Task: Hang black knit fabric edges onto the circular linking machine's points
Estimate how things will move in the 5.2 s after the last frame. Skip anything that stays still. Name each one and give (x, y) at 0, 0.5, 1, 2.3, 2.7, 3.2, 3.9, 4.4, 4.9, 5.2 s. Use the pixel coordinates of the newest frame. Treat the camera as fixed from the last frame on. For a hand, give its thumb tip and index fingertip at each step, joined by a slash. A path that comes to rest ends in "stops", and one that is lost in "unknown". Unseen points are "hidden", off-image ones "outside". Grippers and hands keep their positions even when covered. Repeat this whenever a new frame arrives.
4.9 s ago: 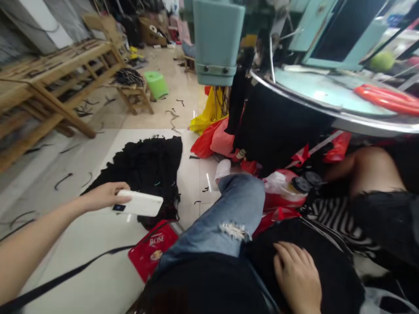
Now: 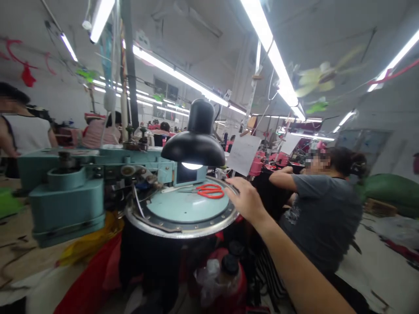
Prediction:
black knit fabric piece: hidden hidden outside (194, 291) (192, 284) (181, 294) (185, 287) (185, 281) (181, 295) (186, 281)

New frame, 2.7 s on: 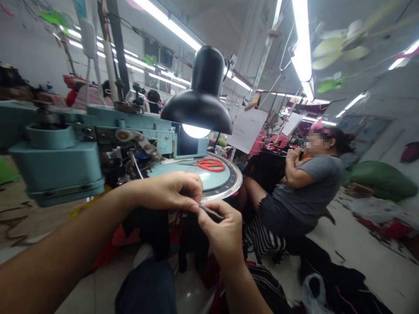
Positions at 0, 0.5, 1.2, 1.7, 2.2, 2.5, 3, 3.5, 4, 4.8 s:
black knit fabric piece: (195, 240) (186, 248) (189, 242) (189, 238) (185, 249) (189, 238) (188, 246) (190, 242) stops
left hand: (202, 210)/(196, 207) (199, 201)/(193, 204) stops
right hand: (198, 209)/(199, 211) (190, 212)/(186, 214) (195, 210)/(191, 209) (199, 209)/(197, 210) (192, 209)/(190, 212) (197, 208)/(195, 211) (193, 209)/(191, 211) (198, 210)/(196, 211) (191, 210)/(190, 210) (194, 208)/(193, 210)

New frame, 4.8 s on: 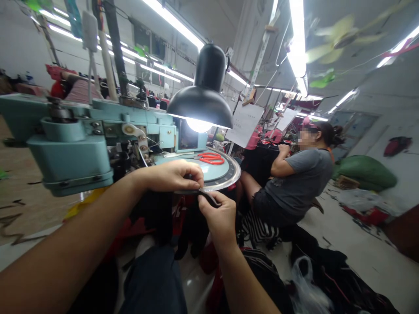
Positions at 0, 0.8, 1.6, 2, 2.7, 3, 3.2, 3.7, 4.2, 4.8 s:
black knit fabric piece: (194, 224) (194, 225) (195, 225) (199, 220) (212, 214) (214, 214) (198, 219) (200, 219) (210, 214) (202, 229)
left hand: (203, 188)/(199, 191) (203, 189)/(199, 192) (203, 188)/(199, 191) (202, 187)/(199, 190) (195, 185)/(195, 188) (196, 188)/(198, 187) stops
right hand: (198, 196)/(196, 198) (198, 196)/(196, 197) (202, 195)/(199, 197) (211, 194)/(205, 200) (238, 207)/(237, 207) (233, 197)/(228, 199) (217, 199)/(213, 206) (216, 195)/(212, 196) (238, 203)/(235, 201) (211, 198)/(207, 211)

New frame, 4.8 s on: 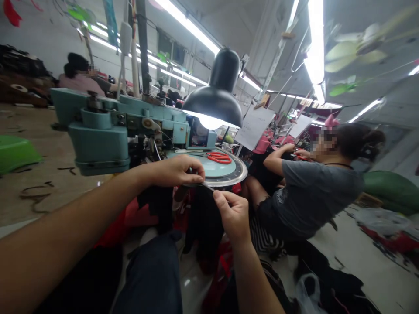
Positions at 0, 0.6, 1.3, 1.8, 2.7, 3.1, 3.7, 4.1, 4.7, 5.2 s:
black knit fabric piece: (204, 220) (206, 215) (212, 208) (201, 212) (203, 207) (207, 208) (205, 211) (203, 205) (199, 208) (198, 203)
right hand: (215, 191)/(210, 204) (221, 193)/(217, 198) (240, 197)/(235, 198) (224, 195)/(221, 193) (224, 192)/(221, 191) (233, 191)/(232, 191) (224, 194)/(221, 189) (225, 190)/(223, 188) (218, 196)/(214, 197) (223, 190)/(220, 190)

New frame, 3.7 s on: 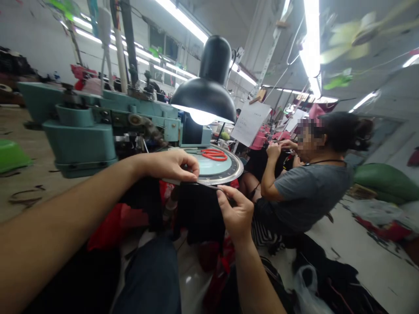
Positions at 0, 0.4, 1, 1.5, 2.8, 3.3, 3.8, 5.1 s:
black knit fabric piece: (200, 212) (197, 205) (193, 209) (192, 204) (187, 207) (189, 209) (195, 205) (190, 207)
right hand: (219, 193)/(216, 188) (220, 189)/(218, 187) (212, 195)/(208, 197) (218, 189)/(215, 189) (207, 190)/(205, 189) (214, 187)/(213, 189) (227, 190)/(225, 192) (219, 188)/(217, 188)

